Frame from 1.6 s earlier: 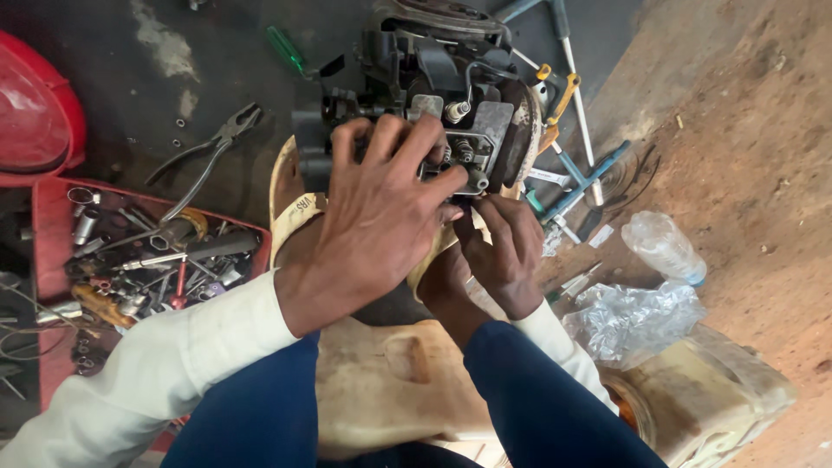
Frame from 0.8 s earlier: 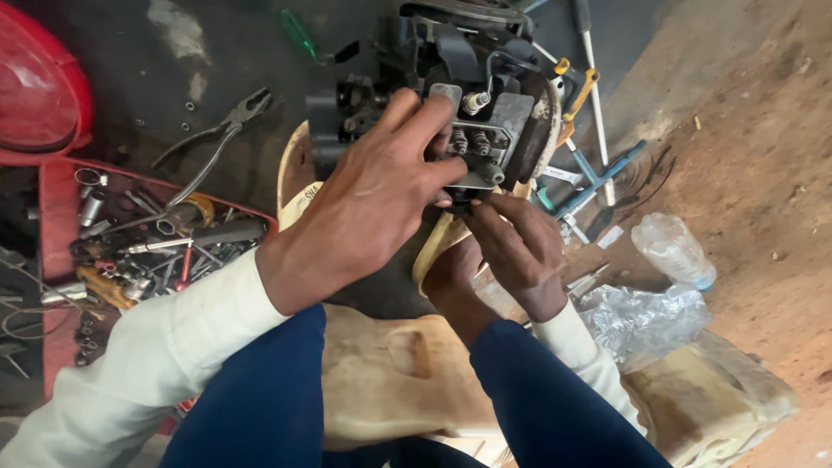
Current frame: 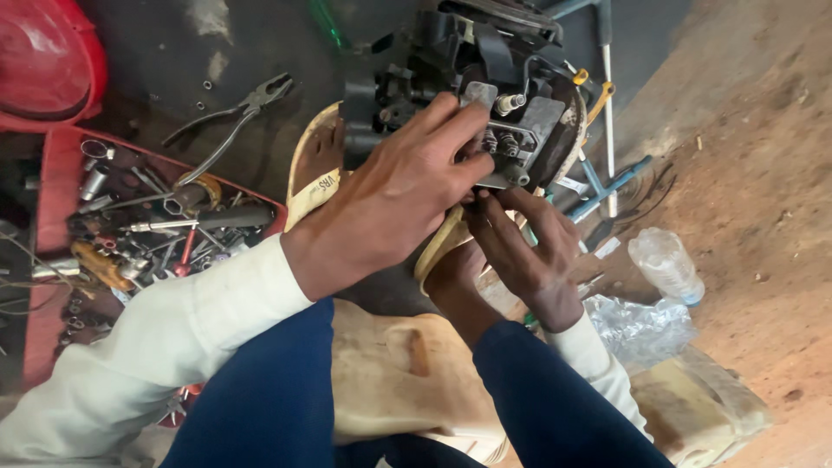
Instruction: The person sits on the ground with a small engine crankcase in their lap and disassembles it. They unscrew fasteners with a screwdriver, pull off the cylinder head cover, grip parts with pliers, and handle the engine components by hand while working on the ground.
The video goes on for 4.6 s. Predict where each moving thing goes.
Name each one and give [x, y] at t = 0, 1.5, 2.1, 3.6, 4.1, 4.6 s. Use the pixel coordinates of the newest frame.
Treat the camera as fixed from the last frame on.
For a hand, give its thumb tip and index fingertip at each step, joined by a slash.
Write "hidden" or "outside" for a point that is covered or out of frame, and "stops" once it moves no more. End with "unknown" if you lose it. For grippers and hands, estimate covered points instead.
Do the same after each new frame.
small engine crankcase: [478, 104] [465, 100] [466, 108] [505, 184] [489, 162] [472, 139]
left hand: [452, 198]/[470, 176] [415, 182]/[456, 165] [420, 185]/[460, 164] unknown
right hand: [475, 213]/[485, 199] [452, 238]/[452, 208] [445, 221]/[437, 199] [453, 208]/[457, 183] unknown

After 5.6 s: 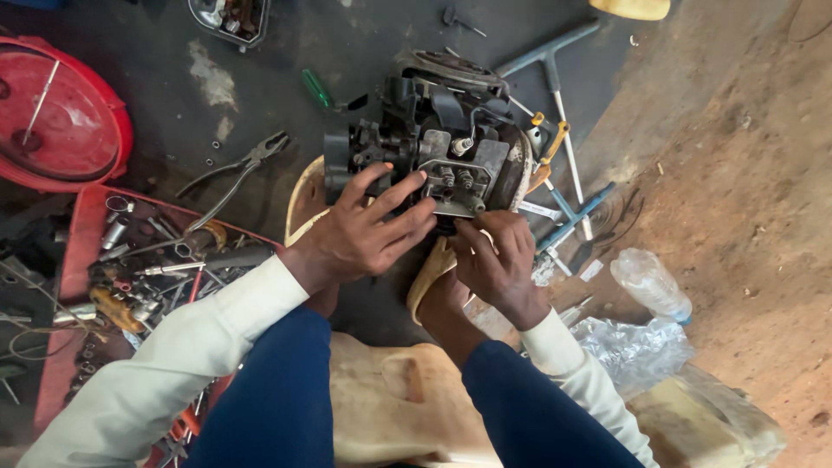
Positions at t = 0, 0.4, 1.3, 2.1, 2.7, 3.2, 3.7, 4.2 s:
small engine crankcase: [439, 140] [437, 140] [433, 140] [427, 136] [424, 138] [423, 133] [415, 128] [410, 125]
left hand: [413, 232]/[429, 216] [424, 231]/[433, 217] [408, 226]/[421, 216] [393, 222]/[417, 199] [388, 221]/[419, 191] [381, 210]/[404, 158] [380, 211]/[396, 152] [375, 206]/[392, 151]
right hand: [456, 237]/[460, 222] [455, 238]/[458, 223] [469, 240]/[462, 219] [449, 237]/[467, 213] [432, 235]/[433, 223] [426, 247]/[407, 212] [414, 223]/[424, 212] [409, 216]/[412, 208]

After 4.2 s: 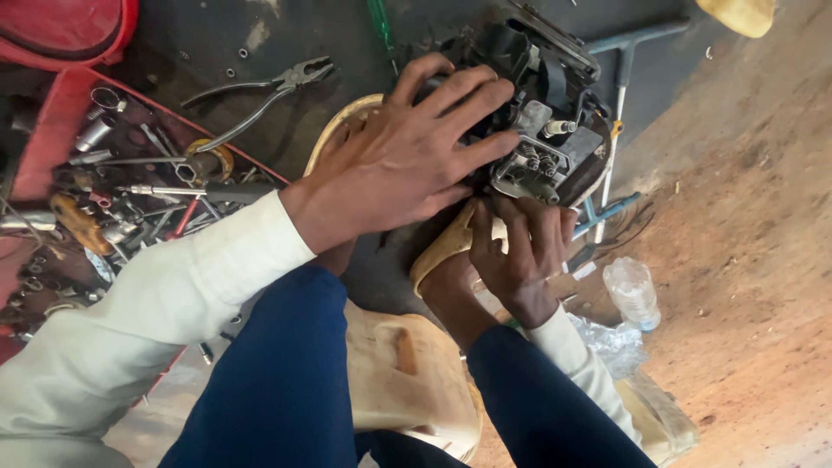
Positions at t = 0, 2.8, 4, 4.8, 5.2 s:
small engine crankcase: [526, 107] [558, 87] [515, 114] [530, 98] [518, 88]
right hand: [483, 202]/[496, 196] [591, 151]/[580, 136] [567, 182]/[568, 162] outside outside

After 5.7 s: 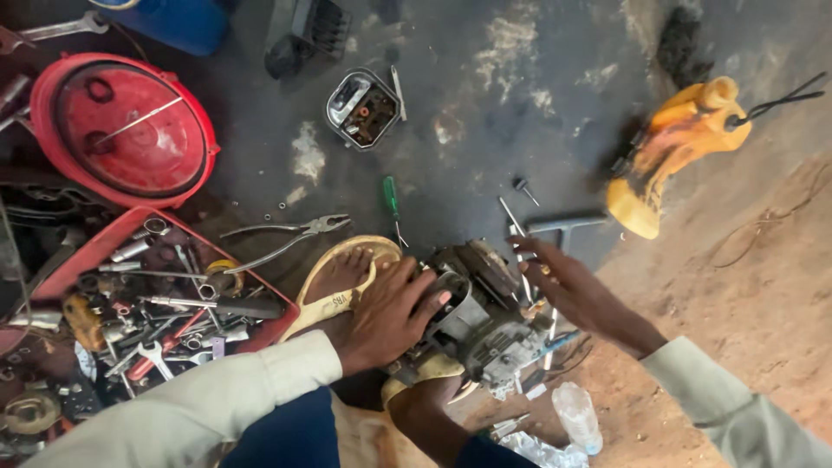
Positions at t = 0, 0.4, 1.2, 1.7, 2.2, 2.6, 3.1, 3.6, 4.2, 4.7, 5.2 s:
small engine crankcase: [471, 319] [486, 323] [459, 320] [441, 341] [446, 340] [444, 338] [454, 317] [448, 321] [443, 324] [441, 322] [442, 314]
grey metal pliers: [303, 230] [303, 230] [336, 177] [342, 183] stops
small metal pin: hidden hidden hidden hidden hidden hidden [406, 221] hidden hidden [426, 337] hidden
left hand: [449, 293]/[436, 275] [464, 326]/[455, 297] [437, 320]/[434, 296] [416, 368]/[415, 334] [422, 387]/[412, 358] [409, 359]/[401, 335] [418, 317]/[411, 297] [409, 318]/[402, 294] [406, 319]/[402, 302] [408, 321]/[394, 317] [405, 323]/[392, 319]
right hand: [521, 275]/[512, 244] [516, 258]/[510, 238] [372, 195]/[357, 176] [442, 299]/[430, 276] [404, 246]/[409, 235] [412, 236]/[408, 227] [414, 223]/[406, 210] [436, 215]/[417, 203] [484, 287]/[480, 276] [437, 356]/[434, 339] [408, 401]/[420, 357]

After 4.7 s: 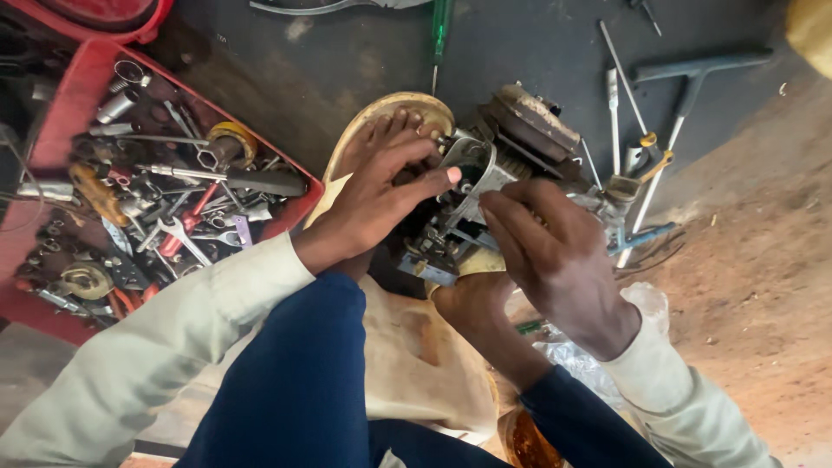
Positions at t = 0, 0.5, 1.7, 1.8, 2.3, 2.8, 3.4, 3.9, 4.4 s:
small engine crankcase: [501, 182] [502, 170] [497, 205] [519, 183] [493, 185] [496, 173] [491, 172] [481, 169] [490, 169]
grey metal pliers: [358, 4] [358, 4] [358, 4] [358, 4] outside [657, 86] [547, 227] [511, 204] [585, 294]
small metal pin: [478, 198] hidden hidden hidden hidden [489, 153] stops
left hand: [454, 179]/[435, 176] [450, 181]/[433, 179] [483, 147]/[478, 131] [492, 131]/[491, 114] [476, 132]/[481, 107] [473, 134]/[467, 113] [459, 137]/[456, 114] stops
right hand: [492, 223]/[489, 200] [451, 278]/[468, 224] [458, 137]/[468, 114] [391, 38]/outside outside [615, 172]/[671, 115] [464, 276]/[532, 221] [469, 259]/[515, 227] [480, 289]/[497, 270]

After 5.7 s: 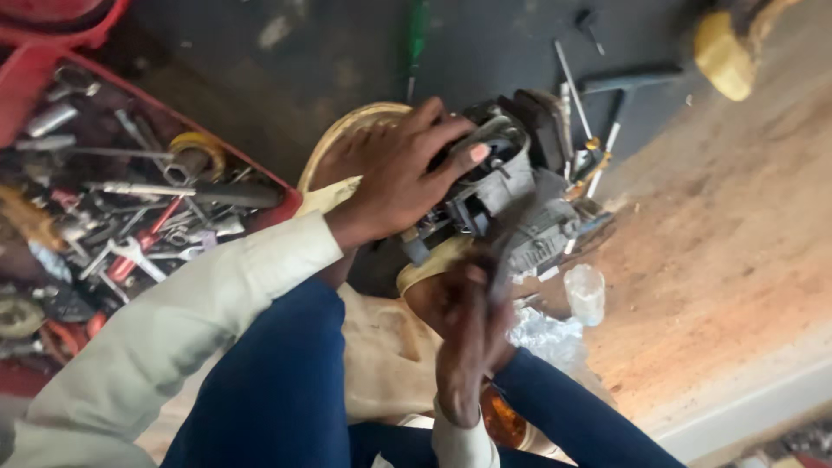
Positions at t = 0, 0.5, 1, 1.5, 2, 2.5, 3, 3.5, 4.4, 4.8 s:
grey metal pliers: [507, 241] [581, 265] [624, 367] [553, 223] [522, 216] [514, 218] [527, 250] [529, 248] [516, 251] [483, 236]
left hand: [480, 153]/[467, 132] [481, 153]/[469, 134] [478, 155]/[469, 130] [489, 146]/[468, 131] [508, 129]/[484, 130] [505, 129]/[486, 124] [504, 126]/[481, 129] [500, 127]/[480, 128] [498, 126]/[477, 130] [482, 118]/[470, 122]
right hand: [483, 276]/[478, 256] [521, 294]/[514, 279] [499, 293]/[497, 294] [493, 262]/[485, 268] [475, 252]/[466, 258] [482, 265]/[479, 260] [468, 264]/[468, 258] [484, 269]/[479, 261] [462, 273]/[459, 261] [449, 268]/[439, 265]

